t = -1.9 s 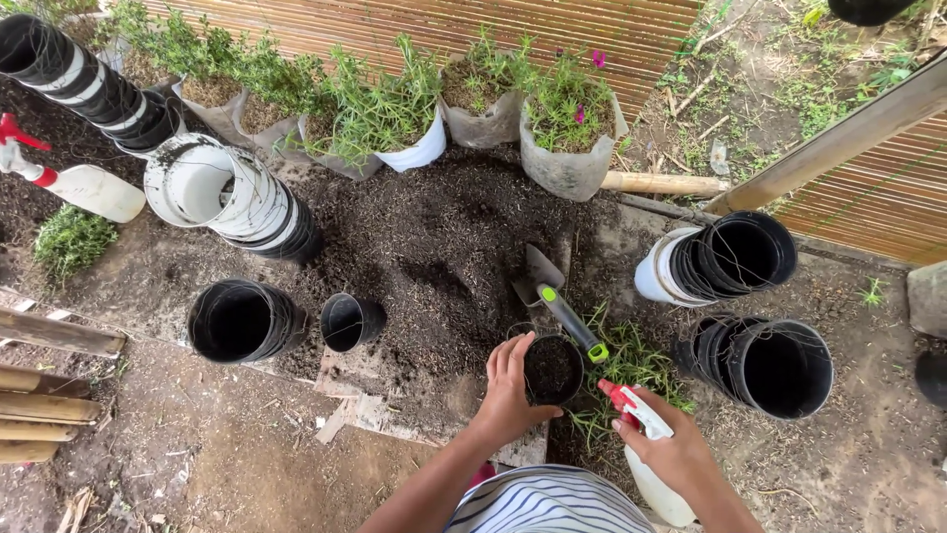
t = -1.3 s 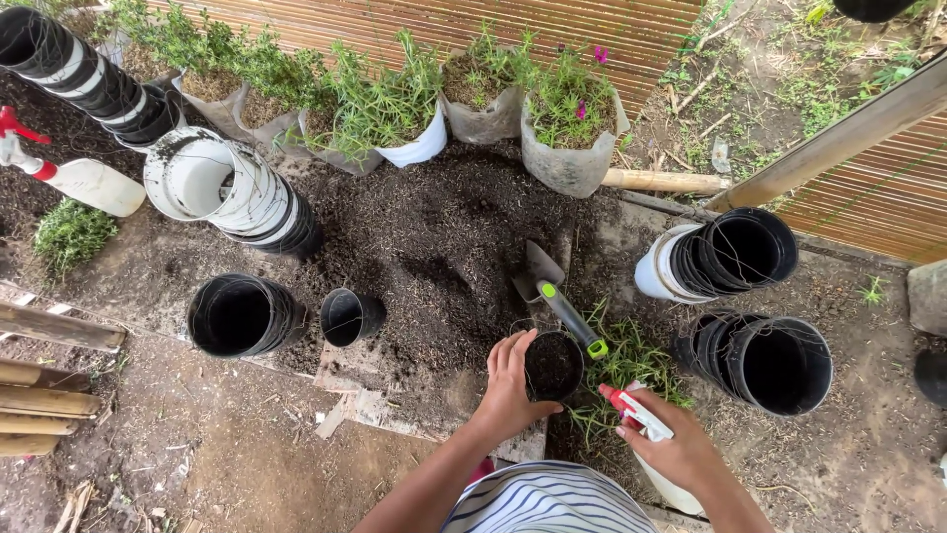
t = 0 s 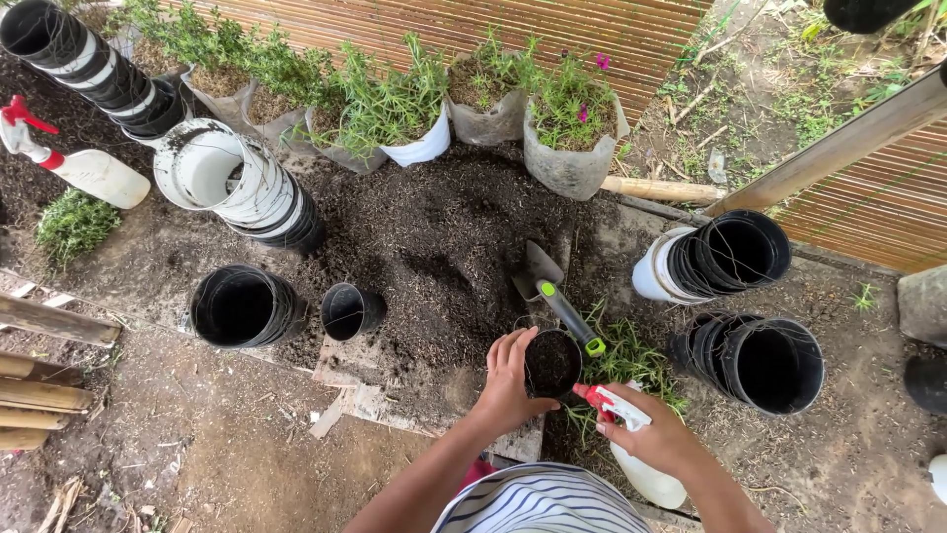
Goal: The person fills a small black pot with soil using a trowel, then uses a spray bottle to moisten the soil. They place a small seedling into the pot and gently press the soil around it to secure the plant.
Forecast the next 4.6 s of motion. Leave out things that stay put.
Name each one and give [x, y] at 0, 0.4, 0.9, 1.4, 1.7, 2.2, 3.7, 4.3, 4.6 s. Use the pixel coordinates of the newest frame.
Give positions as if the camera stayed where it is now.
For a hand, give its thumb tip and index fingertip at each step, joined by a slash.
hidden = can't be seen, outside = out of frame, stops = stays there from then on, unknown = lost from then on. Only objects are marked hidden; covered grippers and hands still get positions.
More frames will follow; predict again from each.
white spray bottle with red trigger: [638, 453] [635, 450] [638, 456] [642, 449] [657, 460] [639, 469] [661, 452] [640, 464] [642, 449]
right hand: [601, 423]/[605, 387] [596, 426]/[595, 394] [595, 430]/[600, 395] [601, 411]/[612, 385] [613, 412]/[632, 384] [593, 437]/[602, 402] [612, 405]/[629, 380] [594, 423]/[608, 395] [604, 402]/[615, 385]

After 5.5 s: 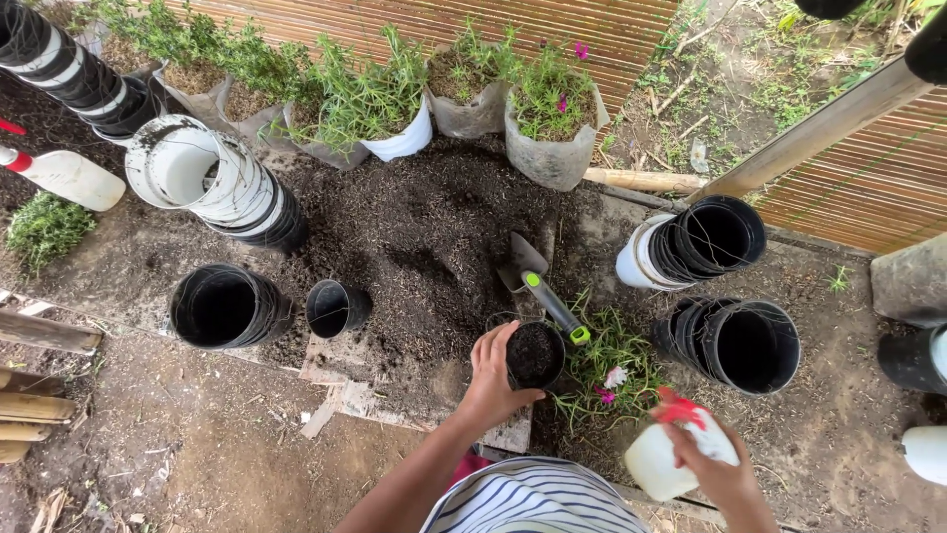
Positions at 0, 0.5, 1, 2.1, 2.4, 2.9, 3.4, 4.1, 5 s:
white spray bottle with red trigger: [673, 455] [740, 449] [735, 458] stops
green seedling cutting: hidden hidden hidden [628, 352] [628, 363] [597, 354] [569, 352] [560, 363] [555, 380]
right hand: [670, 430]/[667, 416] [760, 436]/[783, 420] [651, 463]/[645, 447] [628, 363]/[623, 347] [633, 377]/[635, 366] [596, 375]/[597, 364] [564, 374]/[565, 366] [554, 382]/[557, 373] [563, 381]/[550, 374]

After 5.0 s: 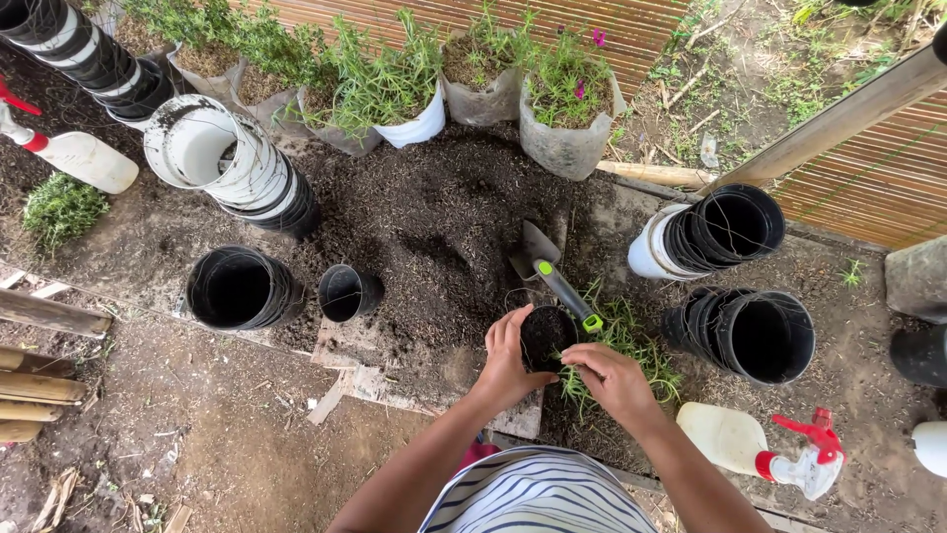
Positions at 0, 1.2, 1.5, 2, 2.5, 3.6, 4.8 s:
green seedling cutting: [570, 364] [562, 377] [554, 367] [565, 346] [577, 340] [573, 330] [570, 315]
right hand: [578, 366]/[565, 358] [568, 365]/[555, 365] [568, 357]/[559, 351] [569, 357]/[571, 355] [587, 354]/[591, 352] [573, 351]/[573, 338] [562, 345]/[564, 335]

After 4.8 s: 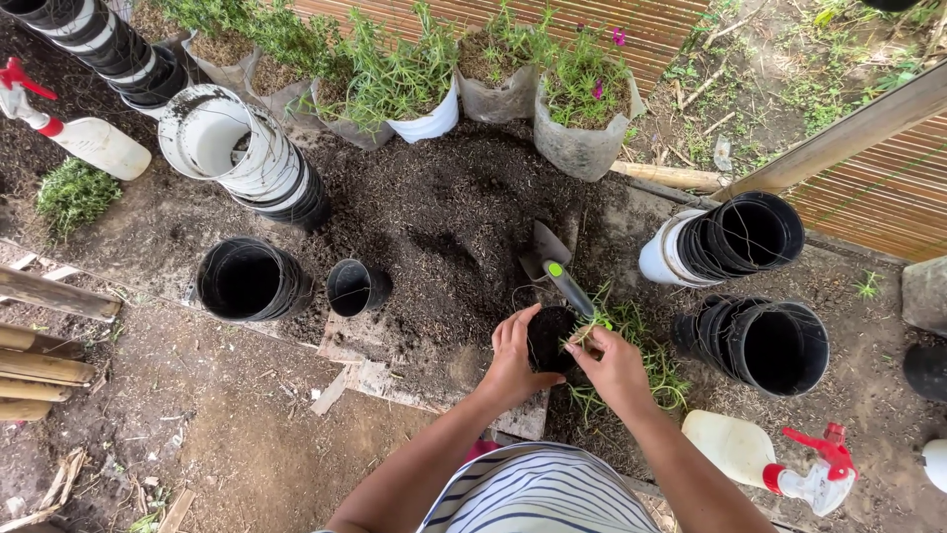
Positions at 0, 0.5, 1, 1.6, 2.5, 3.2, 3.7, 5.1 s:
small black pot filled with soil: [553, 339] [549, 340] [562, 334] [563, 332] [548, 345] [561, 367] stops
green seedling cutting: [587, 327] [581, 329] [570, 314] stops
thin green seedling sprig: hidden hidden hidden [586, 389] [579, 341] [536, 324] [525, 332] [530, 340]
left hand: [565, 384]/[537, 306] [562, 383]/[534, 306] [566, 379]/[536, 305] [557, 365]/[515, 304] [545, 388]/[498, 319] [526, 337]/[524, 323] [526, 337]/[524, 330] [492, 364]/[496, 332]
right hand: [569, 347]/[571, 338] [570, 347]/[574, 338] [629, 386]/[621, 380] [577, 400]/[576, 388] [592, 343]/[589, 328] [548, 328]/[547, 317] [540, 339]/[536, 325] [564, 371]/[561, 359]

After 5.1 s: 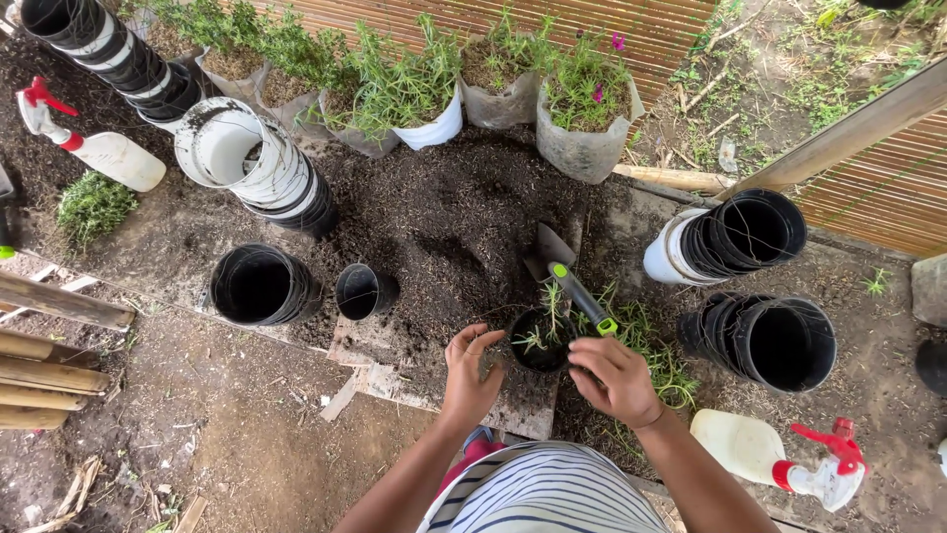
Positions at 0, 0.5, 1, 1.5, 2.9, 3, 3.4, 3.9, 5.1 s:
thin green seedling sprig: [533, 339] [533, 339] hidden hidden hidden hidden hidden hidden [562, 372]
left hand: [499, 366]/[502, 334] [513, 342]/[527, 320] [561, 357]/[591, 354] [573, 361]/[594, 388] [584, 340]/[564, 374] [580, 341]/[569, 373] [583, 344]/[562, 384] [581, 347]/[565, 385] [569, 343]/[564, 377]
right hand: [571, 373]/[567, 360] [554, 402]/[559, 370] [580, 399]/[594, 363] [619, 438]/[646, 462] [572, 376]/[572, 356] [568, 375]/[569, 363] [564, 374]/[556, 363] [568, 375]/[561, 358] [577, 375]/[576, 367]

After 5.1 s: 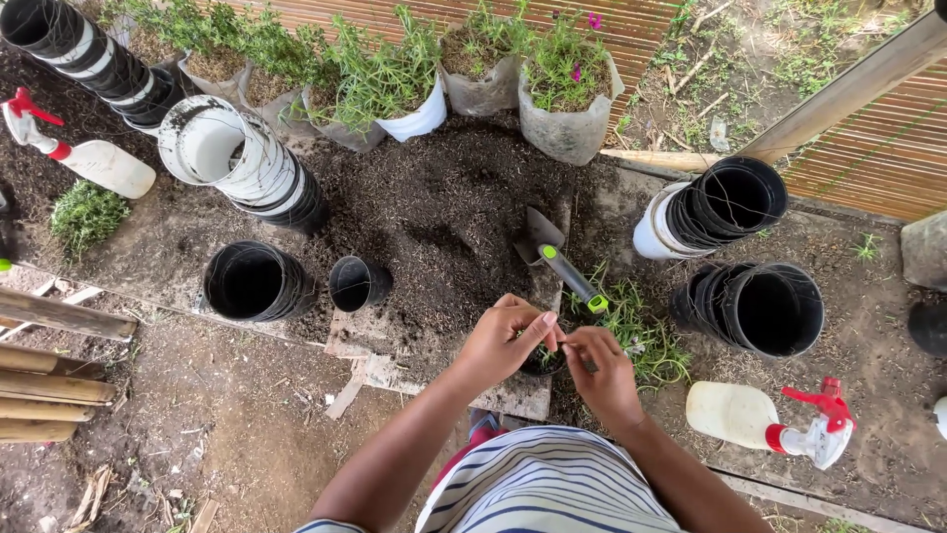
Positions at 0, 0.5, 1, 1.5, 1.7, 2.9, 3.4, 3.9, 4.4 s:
thin green seedling sprig: [549, 345] [546, 333] [530, 325] stops
left hand: [553, 314]/[549, 349] [561, 312]/[547, 340] [518, 330]/[514, 302] [505, 367]/[518, 359] [522, 371]/[528, 345] [537, 390]/[536, 354] [530, 384]/[529, 352] stops
right hand: [568, 351]/[567, 344] [582, 342]/[573, 335] [551, 398]/[546, 346] [538, 396]/[541, 339] [543, 397]/[539, 342] [551, 379]/[530, 343] [627, 367]/[609, 360] [645, 398]/[641, 392] [621, 403]/[618, 390]

